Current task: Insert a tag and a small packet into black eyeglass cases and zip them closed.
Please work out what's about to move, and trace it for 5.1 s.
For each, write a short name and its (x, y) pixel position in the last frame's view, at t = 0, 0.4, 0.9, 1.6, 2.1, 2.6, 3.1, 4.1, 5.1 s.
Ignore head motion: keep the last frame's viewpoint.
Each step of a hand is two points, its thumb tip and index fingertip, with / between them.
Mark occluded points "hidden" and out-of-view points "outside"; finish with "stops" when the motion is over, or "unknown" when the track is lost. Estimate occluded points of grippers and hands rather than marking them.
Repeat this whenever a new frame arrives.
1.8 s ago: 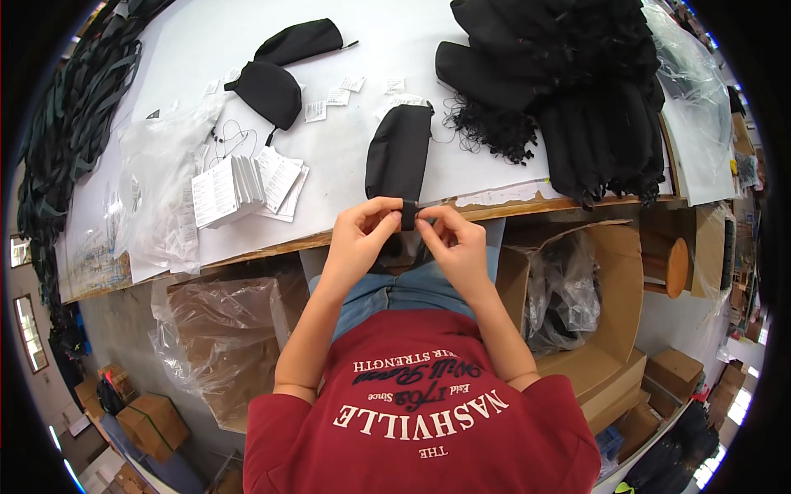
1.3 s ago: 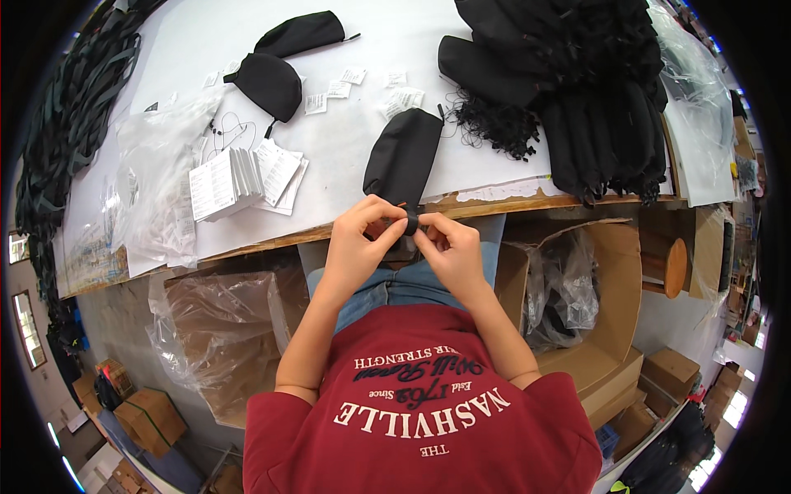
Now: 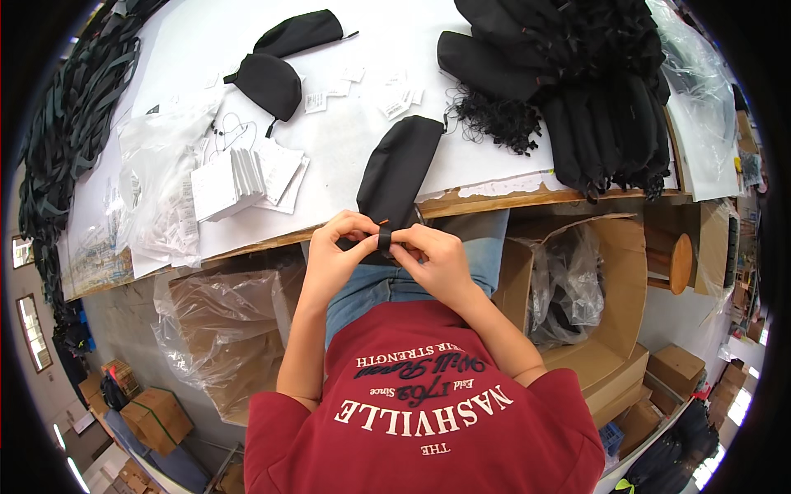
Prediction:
black zippered eyeglass case: (398, 170) (394, 169) (394, 173) (394, 173) (394, 173) (417, 181) (411, 226) (409, 234) (405, 285)
black and white hang tag: hidden (395, 234) (406, 224) (398, 247) (426, 270) (450, 306) hidden hidden hidden
left hand: (377, 239)/(377, 232) (375, 241)/(374, 236) (396, 241)/(394, 234) (397, 237)/(395, 232) (410, 264)/(408, 260) (426, 261)/(442, 245) (384, 243)/(394, 236) (386, 287)/(401, 267) (386, 299)/(392, 298)
right hand: (393, 248)/(395, 240) (407, 243)/(412, 228) (414, 234)/(412, 232) (414, 234)/(410, 236) (428, 236)/(423, 232) (429, 219)/(422, 213) (436, 234)/(446, 228) (439, 213)/(446, 209) (417, 277)/(401, 238)

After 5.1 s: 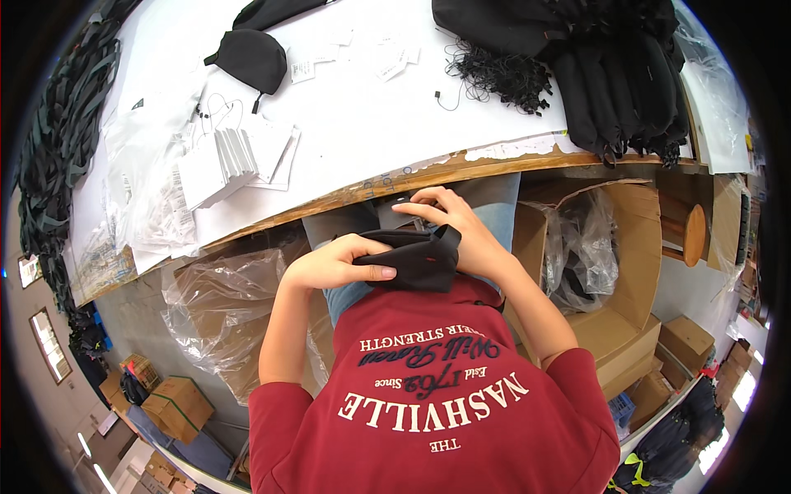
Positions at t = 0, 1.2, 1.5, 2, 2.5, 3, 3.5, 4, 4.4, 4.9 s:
black zippered eyeglass case: (410, 259) (412, 272) (400, 269) (420, 215) (421, 237) (445, 189) (426, 196) (433, 194) (390, 152) (366, 164)
black and white hang tag: hidden (502, 139) (496, 129) (409, 196) hidden hidden hidden hidden hidden hidden
small white packet: (391, 67) (391, 67) (391, 67) (391, 67) (400, 123) (405, 120) (409, 118) (436, 159) (399, 140) hidden
left hand: (391, 275)/(398, 272) (399, 297)/(396, 284) (381, 283)/(381, 261) (403, 247)/(404, 231) (419, 134)/(412, 121) (390, 83)/(385, 81) (404, 130)/(407, 101) (423, 162)/(419, 149) (375, 172)/(376, 145) (371, 175)/(391, 167)
right hand: (424, 249)/(405, 208) (518, 136)/(493, 142) (513, 131)/(497, 146) (443, 219)/(453, 215) (449, 259)/(455, 245) (480, 223)/(479, 207) (467, 225)/(467, 209) (467, 207)/(464, 191) (435, 194)/(433, 175) (426, 197)/(422, 188)

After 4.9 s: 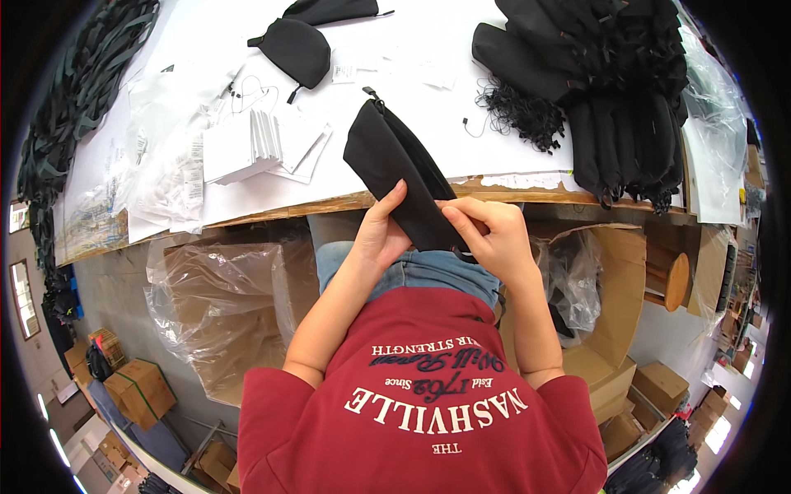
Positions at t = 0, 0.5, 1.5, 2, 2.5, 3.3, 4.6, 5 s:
black zippered eyeglass case: (398, 170) (394, 173) (436, 208) (385, 175) (385, 170) (442, 225) hidden hidden
left hand: (396, 183)/(414, 179) (399, 187)/(403, 167) (438, 215)/(441, 202) (376, 171)/(393, 164) (382, 167)/(392, 159) (379, 224)/(376, 196) (240, 147)/(220, 134) (240, 142)/(214, 124)
right hand: (448, 210)/(444, 201) (465, 205)/(457, 217) (487, 159)/(494, 144) (430, 254)/(433, 246) (444, 245)/(445, 228) (494, 252)/(498, 219) (519, 139)/(525, 137) (480, 133)/(488, 135)

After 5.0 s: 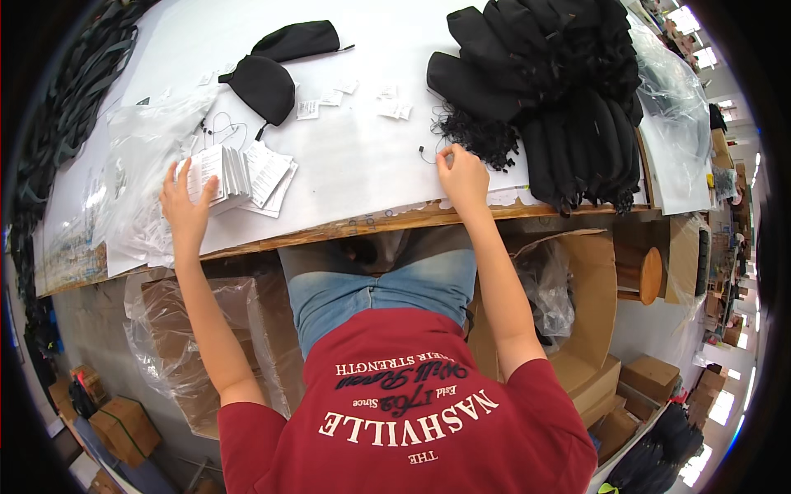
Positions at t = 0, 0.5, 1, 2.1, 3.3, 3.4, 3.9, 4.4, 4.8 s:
black and white hang tag: (205, 174) (194, 180) (187, 182) (322, 233) (386, 253) (386, 254) (384, 298) (394, 247) (408, 256)
black tag string: (431, 154) (445, 182) (445, 181) (436, 191) (429, 250) (429, 249) (402, 269) (410, 250) (423, 246)
left hand: (211, 179)/(185, 162) (196, 175)/(175, 162) (191, 179)/(164, 168) (306, 228)/(299, 202) (394, 254)/(390, 245) (393, 255)/(390, 246) (392, 270)/(393, 270) (390, 200)/(383, 195) (272, 86)/(257, 84)
right hand: (436, 159)/(444, 159) (458, 173)/(467, 176) (455, 157)/(465, 159) (441, 174)/(449, 174) (411, 253)/(419, 244) (410, 249)/(418, 242) (405, 277)/(407, 267) (412, 256)/(412, 259) (425, 260)/(424, 264)

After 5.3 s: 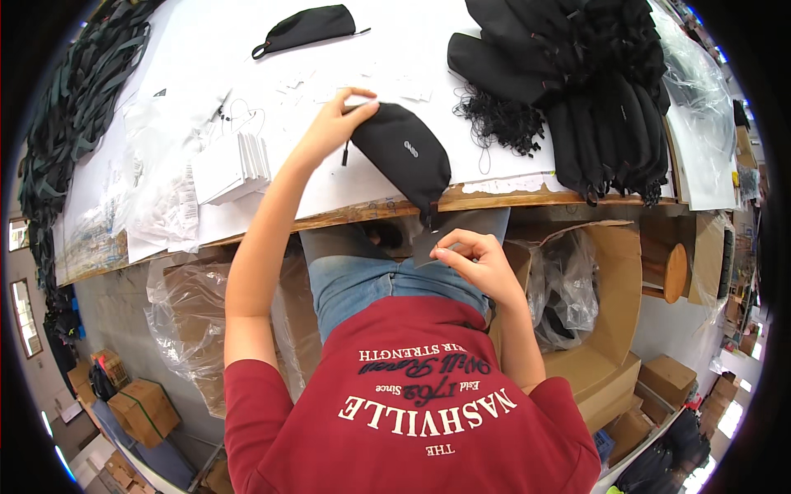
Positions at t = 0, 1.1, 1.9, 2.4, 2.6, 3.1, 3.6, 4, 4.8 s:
black zippered eyeglass case: (402, 154) (397, 173) stops
black and white hang tag: (426, 249) hidden (419, 232) (424, 232) (421, 232) (422, 233) (425, 234) (424, 251) (428, 238)
black tag string: hidden hidden (416, 249) (418, 264) (418, 262) (418, 265) (419, 269) (418, 274) (434, 255)
left hand: (369, 104)/(366, 94) (399, 246)/(402, 233) (401, 258)/(399, 256) (410, 269)/(406, 269) (410, 268)/(404, 267) (411, 268)/(403, 270) (411, 273)/(404, 275) (412, 279)/(404, 279) (430, 263)/(421, 265)
right hand: (438, 254)/(438, 258) (412, 250)/(411, 241) (436, 250)/(434, 239) (424, 262)/(419, 247) (427, 259)/(419, 245) (425, 262)/(417, 248) (424, 263)/(420, 242) (423, 270)/(416, 243) (433, 244)/(442, 225)

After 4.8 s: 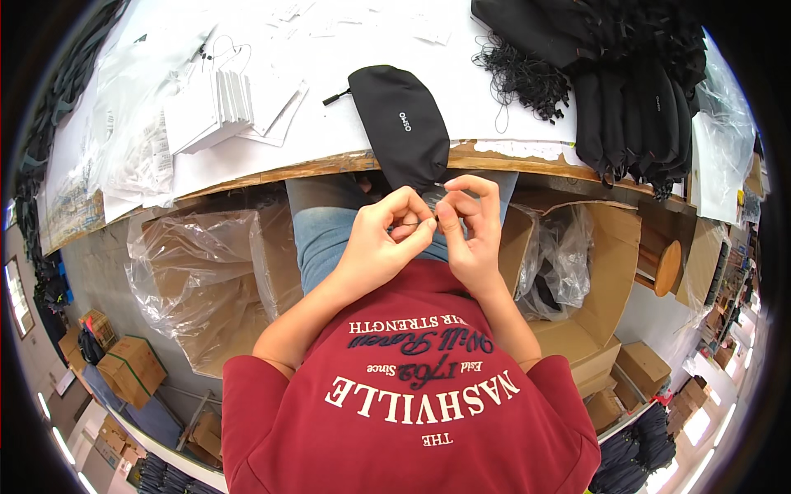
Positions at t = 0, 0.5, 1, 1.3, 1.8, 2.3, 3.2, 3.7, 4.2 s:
black zippered eyeglass case: (402, 126) (402, 126) (396, 112) (429, 136) (419, 198) (398, 194) (330, 181) (398, 246) (409, 232)
black and white hang tag: (431, 199) (429, 207) (427, 215) (426, 219) hidden hidden (498, 199) (474, 162) (511, 150)
left hand: (431, 227)/(421, 228) (421, 219)/(412, 221) (508, 439)/(549, 454) (418, 394)/(439, 430) (387, 219)/(406, 200) (375, 217)/(378, 204) (312, 193)/(298, 190) (384, 271)/(367, 262) (387, 257)/(377, 243)
right hand: (437, 206)/(450, 185) (438, 197)/(443, 180) (385, 163)/(399, 112) (447, 165)/(458, 151) (468, 213)/(473, 208) (492, 231)/(461, 174) (498, 218)/(508, 206) (486, 155)/(472, 175) (512, 149)/(503, 155)

